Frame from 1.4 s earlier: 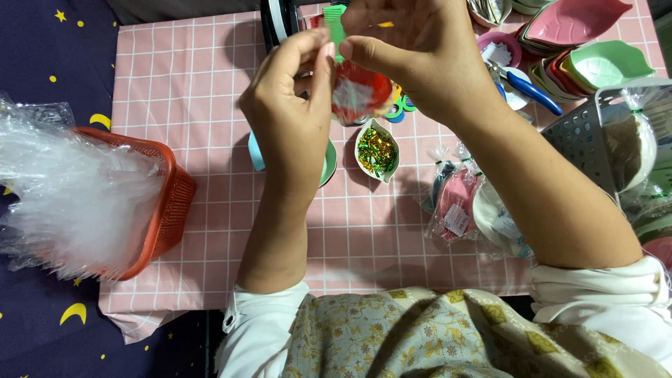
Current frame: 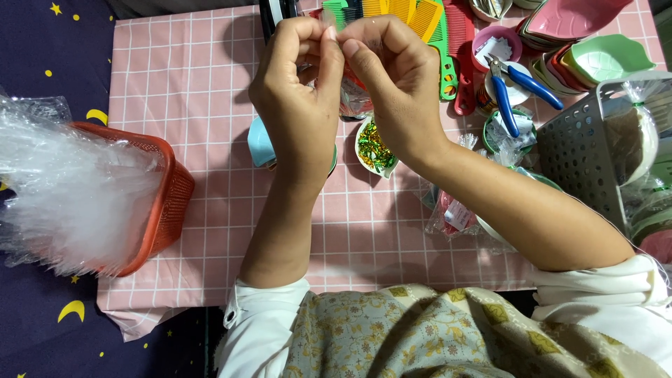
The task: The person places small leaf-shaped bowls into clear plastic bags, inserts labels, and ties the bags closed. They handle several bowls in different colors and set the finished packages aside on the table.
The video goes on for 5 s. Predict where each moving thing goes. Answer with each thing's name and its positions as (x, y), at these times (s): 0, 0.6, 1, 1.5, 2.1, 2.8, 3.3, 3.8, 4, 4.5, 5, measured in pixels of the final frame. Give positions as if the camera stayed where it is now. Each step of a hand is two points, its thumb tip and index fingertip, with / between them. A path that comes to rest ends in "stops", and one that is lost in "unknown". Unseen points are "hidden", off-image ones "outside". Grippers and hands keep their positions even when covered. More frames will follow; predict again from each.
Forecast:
red leaf-shaped bowl in a clear labeled bag: (354, 86) (360, 81) (355, 88) (353, 88) (337, 97) (320, 103) (321, 114) (324, 116) (323, 115) (322, 116) (355, 115)
left hand: (328, 34)/(331, 38) (343, 41)/(343, 39) (332, 37)/(330, 52) (351, 45)/(346, 36) (319, 38)/(322, 41) (294, 39)/(297, 48) (303, 50)/(306, 56) (309, 54)/(311, 61) (308, 54)/(309, 62) (307, 55)/(309, 62) (327, 61)/(325, 68)
right hand: (349, 43)/(343, 40) (363, 32)/(350, 29) (356, 45)/(347, 45) (352, 41)/(349, 27) (365, 29)/(355, 37) (388, 124)/(386, 128) (383, 131)/(382, 132) (389, 128)/(393, 136) (390, 121)/(386, 129) (377, 126)/(376, 126) (350, 80)/(347, 81)

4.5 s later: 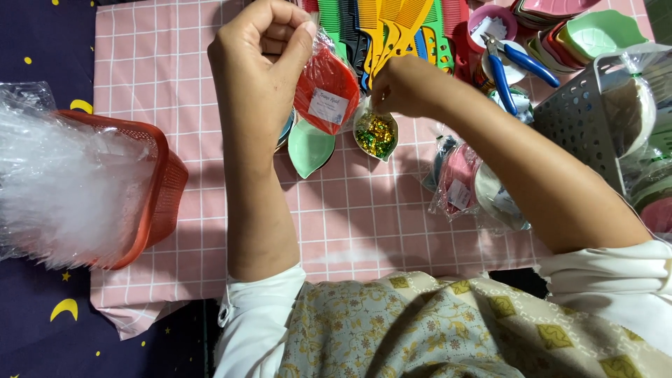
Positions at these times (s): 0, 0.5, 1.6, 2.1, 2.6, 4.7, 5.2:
red leaf-shaped bowl in a clear labeled bag: (327, 89) (359, 88) (400, 67) (395, 88) (396, 77) hidden (607, 160)
gold twist tie: hidden (337, 55) (370, 33) (379, 40) (372, 36) hidden hidden
left hand: (310, 23)/(312, 31) (329, 32)/(328, 39) (364, 31)/(361, 26) (369, 46)/(383, 10) (361, 39)/(366, 27) (438, 137)/(433, 78) (423, 149)/(420, 86)
right hand: (376, 108)/(375, 108) (354, 51)/(351, 51) (374, 25)/(385, 33) (404, 24)/(401, 29) (377, 44)/(382, 28) unknown

